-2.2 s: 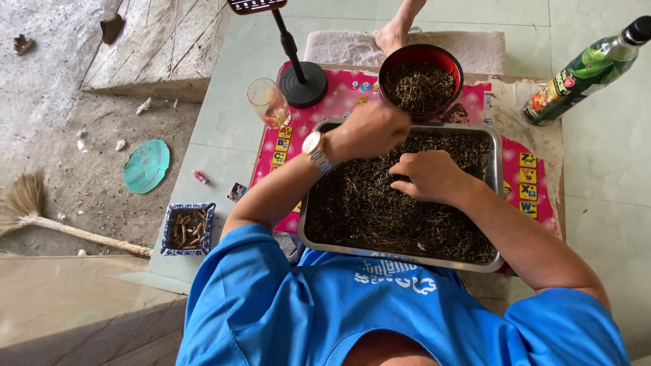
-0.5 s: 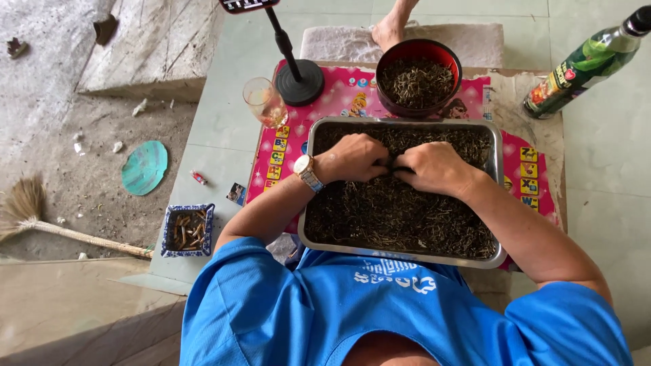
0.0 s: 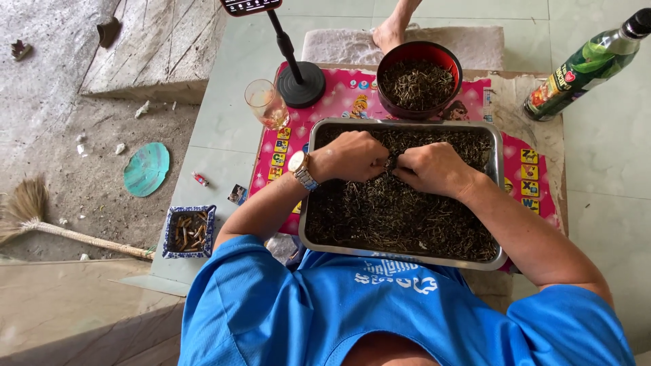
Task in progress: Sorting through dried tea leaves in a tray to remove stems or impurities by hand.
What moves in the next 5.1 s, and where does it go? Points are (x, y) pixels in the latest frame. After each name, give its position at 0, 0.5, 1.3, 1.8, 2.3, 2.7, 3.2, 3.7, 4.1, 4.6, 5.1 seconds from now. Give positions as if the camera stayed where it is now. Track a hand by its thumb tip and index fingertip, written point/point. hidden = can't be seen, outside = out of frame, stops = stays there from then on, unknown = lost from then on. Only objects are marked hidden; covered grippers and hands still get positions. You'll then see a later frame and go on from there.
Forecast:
pile of dried tea leaves: (399, 198) (398, 193) (398, 196) (403, 190) (413, 199) (412, 193) (403, 196) stops
left hand: (377, 167)/(372, 167) (408, 85)/(404, 90) (382, 184)/(385, 179) (356, 225)/(387, 173) (365, 161)/(387, 146) (385, 136)/(388, 136) (383, 166)/(380, 162) (386, 168)/(381, 169) (366, 148)/(360, 143) (392, 161)/(392, 154) (387, 161)/(386, 159)
right hand: (399, 171)/(404, 166) (400, 165)/(410, 164) (399, 203)/(403, 176) (430, 242)/(414, 174) (450, 171)/(435, 138) (430, 149)/(428, 140) (421, 159)/(428, 160) (432, 77)/(437, 80) (421, 144)/(422, 135) (407, 153)/(406, 148) (412, 162)/(407, 161)

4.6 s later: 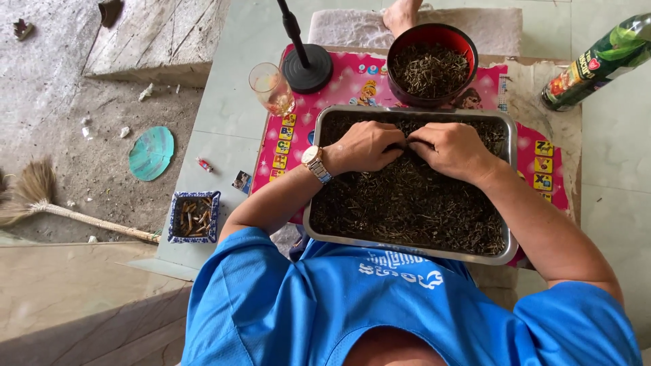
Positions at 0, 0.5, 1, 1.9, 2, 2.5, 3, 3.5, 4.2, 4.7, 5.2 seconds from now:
left hand: (397, 153)/(398, 146) (392, 153)/(392, 150) (414, 111)/(415, 109) (381, 157)/(383, 149) (384, 156)/(386, 147) (390, 154)/(385, 148) (408, 130)/(399, 130) (400, 132)/(396, 121) (378, 162)/(378, 157) (381, 148)/(379, 149) (425, 73)/(430, 55)
right hand: (413, 144)/(412, 139) (418, 154)/(413, 153) (414, 153)/(412, 149) (404, 162)/(407, 146) (410, 157)/(412, 149) (413, 150)/(421, 152) (414, 158)/(415, 157) (412, 158)/(415, 156) (417, 163)/(421, 160) (446, 59)/(441, 33) (406, 164)/(408, 152)

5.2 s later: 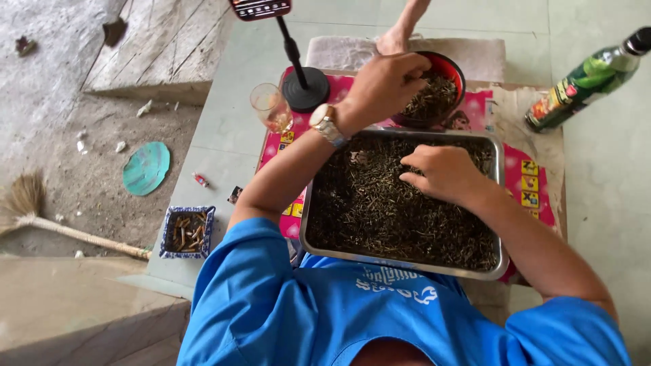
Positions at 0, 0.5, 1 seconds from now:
left hand: (421, 84)/(426, 68) (370, 167)/(372, 164) (379, 159)/(377, 157)

